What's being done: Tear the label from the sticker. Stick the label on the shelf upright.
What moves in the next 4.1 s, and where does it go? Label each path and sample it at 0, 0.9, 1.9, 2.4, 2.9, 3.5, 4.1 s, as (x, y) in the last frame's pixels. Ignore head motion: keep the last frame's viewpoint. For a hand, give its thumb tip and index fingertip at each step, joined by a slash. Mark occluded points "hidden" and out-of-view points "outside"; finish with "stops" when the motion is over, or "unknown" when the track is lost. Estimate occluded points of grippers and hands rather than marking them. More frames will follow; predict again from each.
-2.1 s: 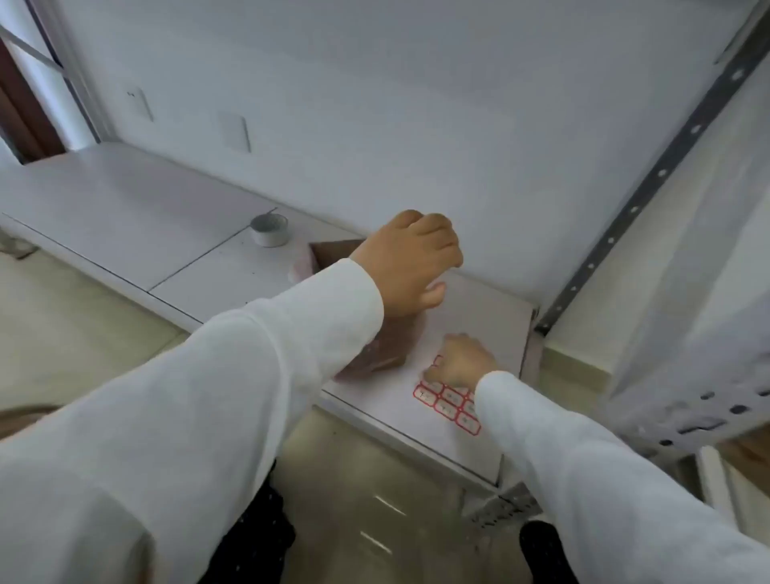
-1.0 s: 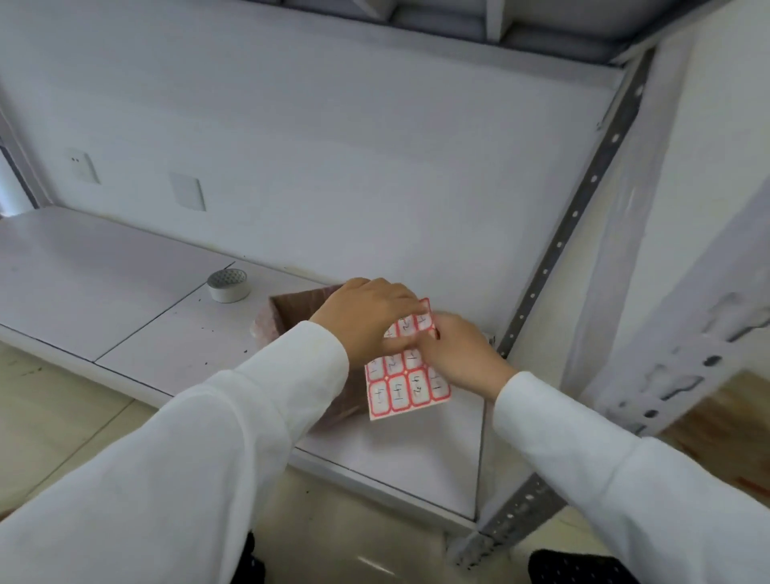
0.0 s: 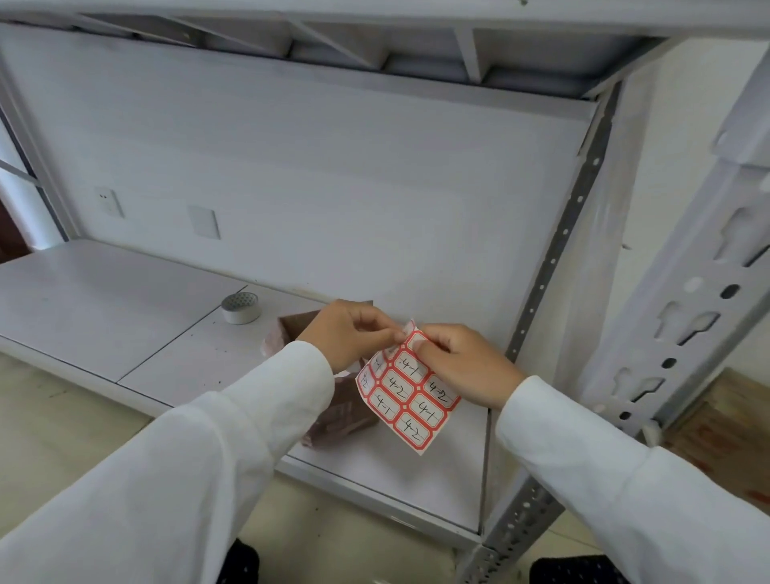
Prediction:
sheet of red-bordered labels: (409, 388) (404, 380) (435, 468) (435, 468) hidden hidden hidden
left hand: (405, 332)/(406, 337) (413, 333)/(398, 292) (396, 330)/(401, 311) outside outside outside outside
right hand: (409, 333)/(394, 350) (412, 342)/(405, 361) (411, 375)/(410, 364) outside outside outside outside

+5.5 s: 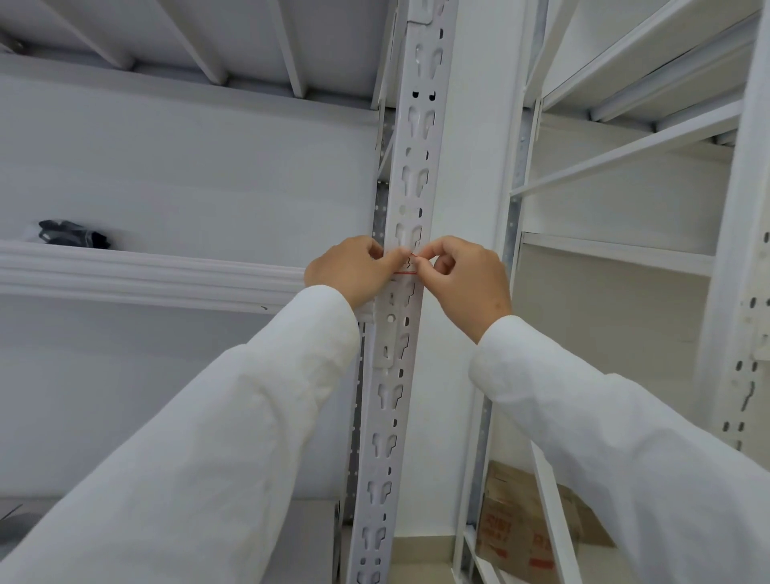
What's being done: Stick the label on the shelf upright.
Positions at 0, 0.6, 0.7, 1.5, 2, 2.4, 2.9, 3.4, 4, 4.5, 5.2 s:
left hand: (409, 242)/(384, 258) (405, 242)/(383, 260) (409, 247)/(384, 263) (414, 255)/(385, 265) (405, 266)/(388, 262) (407, 264)/(388, 262) (407, 264)/(387, 266) (402, 255)/(386, 263) (404, 254)/(386, 266) (402, 254)/(387, 267) (391, 262)/(390, 265)
right hand: (417, 254)/(418, 264) (415, 254)/(414, 263) (413, 256)/(417, 266) (416, 262)/(422, 274) (414, 269)/(414, 277) (409, 267)/(416, 275) (410, 268)/(415, 277) (418, 251)/(425, 265) (407, 260)/(412, 272) (414, 254)/(419, 264) (416, 258)/(419, 266)

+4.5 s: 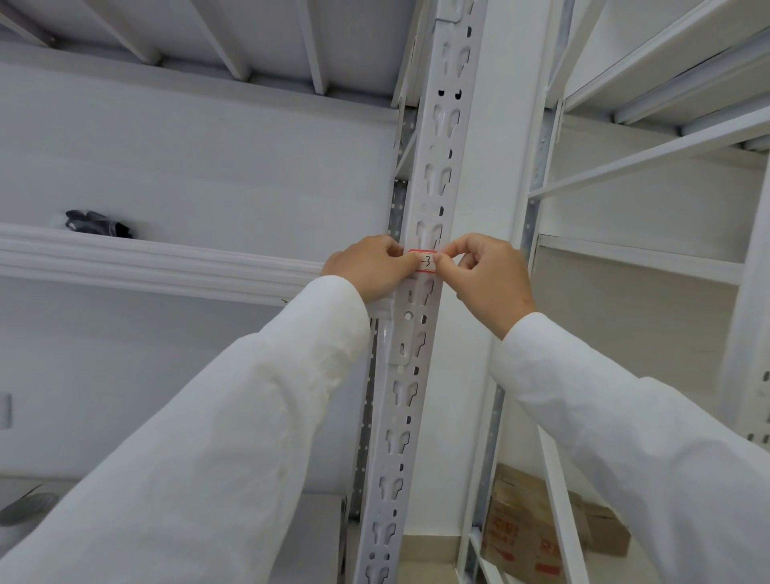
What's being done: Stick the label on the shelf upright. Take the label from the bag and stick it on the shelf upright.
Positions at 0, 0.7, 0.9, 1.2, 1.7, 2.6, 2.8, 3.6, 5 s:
red-bordered 3-3 label: (425, 261) (425, 261) (425, 261) (425, 261) (420, 260) (155, 508) (151, 526) hidden hidden
left hand: (422, 251)/(406, 264) (410, 259)/(409, 263) (407, 267)/(409, 258) (406, 268)/(409, 257) (405, 270)/(409, 260) (93, 490)/(95, 500) (82, 492)/(80, 511) (142, 441)/(154, 449) (421, 277)/(401, 262)
right hand: (434, 252)/(439, 262) (437, 256)/(439, 264) (438, 257)/(436, 263) (447, 241)/(448, 247) (415, 255)/(429, 274) (172, 514)/(156, 524) (160, 526)/(167, 537) (197, 443)/(198, 448) (410, 265)/(412, 261)

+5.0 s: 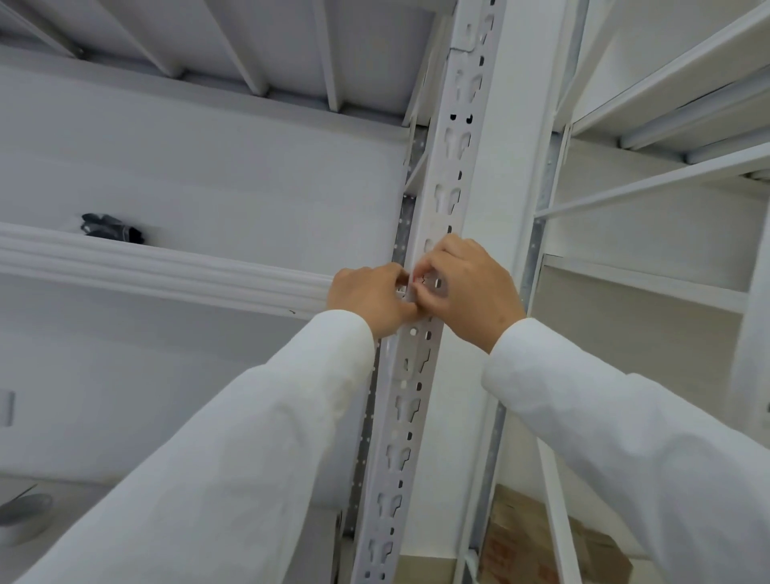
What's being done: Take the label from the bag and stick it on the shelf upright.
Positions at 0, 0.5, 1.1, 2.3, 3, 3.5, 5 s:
left hand: (427, 294)/(408, 279) (432, 293)/(409, 279) (430, 295)/(410, 278) (431, 297)/(407, 278) (104, 489)/(113, 487) (91, 499)/(95, 509) (434, 308)/(397, 280)
right hand: (417, 282)/(419, 279) (419, 269)/(421, 268) (424, 266)/(425, 275) (429, 262)/(425, 269) (166, 514)/(161, 525) (160, 549)/(158, 560) (428, 281)/(425, 268)

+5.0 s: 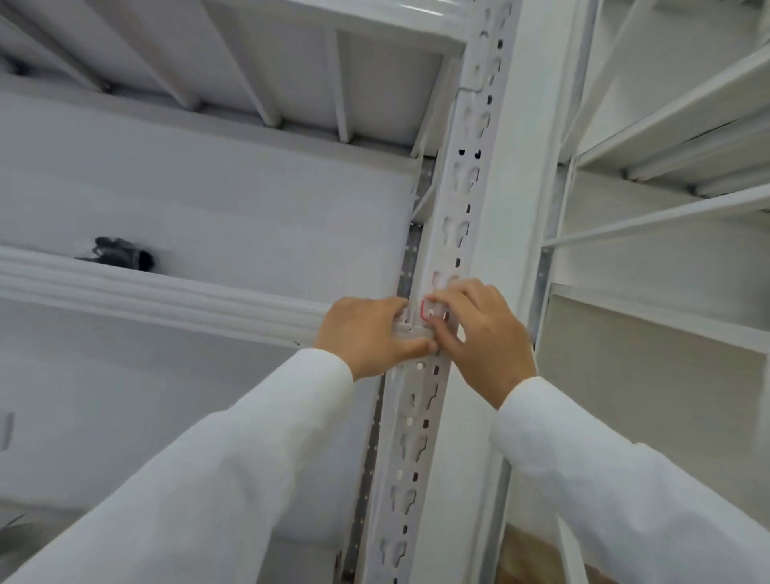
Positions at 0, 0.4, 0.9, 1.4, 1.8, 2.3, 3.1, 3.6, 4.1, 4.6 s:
left hand: (442, 342)/(404, 310) (426, 339)/(409, 303) (426, 342)/(407, 308) (427, 343)/(406, 310) (427, 343)/(408, 309) (429, 341)/(407, 309) stops
right hand: (436, 313)/(434, 299) (436, 315)/(430, 306) (427, 317)/(427, 307) (428, 315)/(426, 306) (426, 311)/(430, 305) (429, 309)/(427, 307) (426, 310)/(424, 284) (429, 305)/(421, 285) (427, 309)/(420, 289) (435, 307)/(429, 297)

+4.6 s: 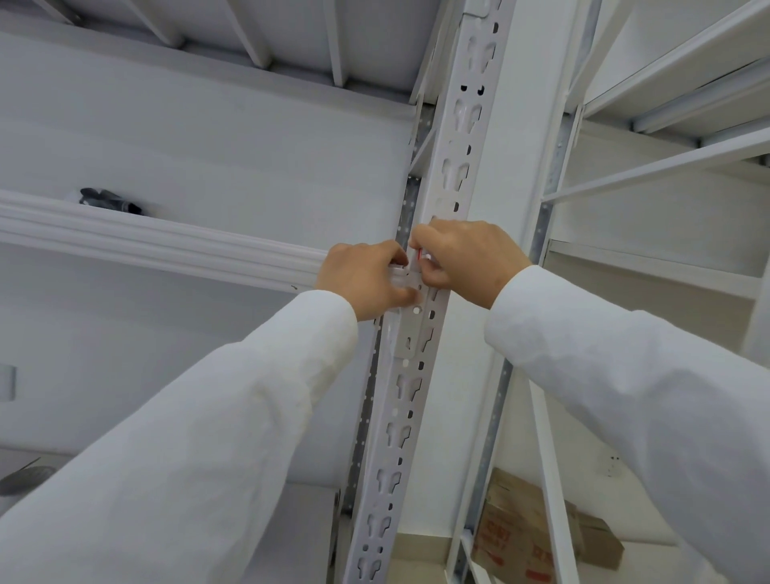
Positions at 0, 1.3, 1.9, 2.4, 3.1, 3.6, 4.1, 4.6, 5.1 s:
small red-edged label scrap: (420, 255) hidden (448, 233) hidden hidden hidden hidden hidden hidden
left hand: (422, 282)/(403, 254) (422, 283)/(403, 255) (422, 283)/(403, 254) (413, 280)/(402, 261) (75, 464)/(83, 464) (123, 471)/(126, 475) (205, 423)/(202, 434) (430, 277)/(410, 232) (423, 274)/(406, 254)
right hand: (431, 253)/(426, 243) (427, 252)/(435, 264) (455, 228)/(455, 236) (423, 263)/(426, 261) (165, 468)/(152, 474) (182, 477)/(172, 492) (240, 392)/(241, 396) (435, 251)/(436, 240) (430, 248)/(431, 254)

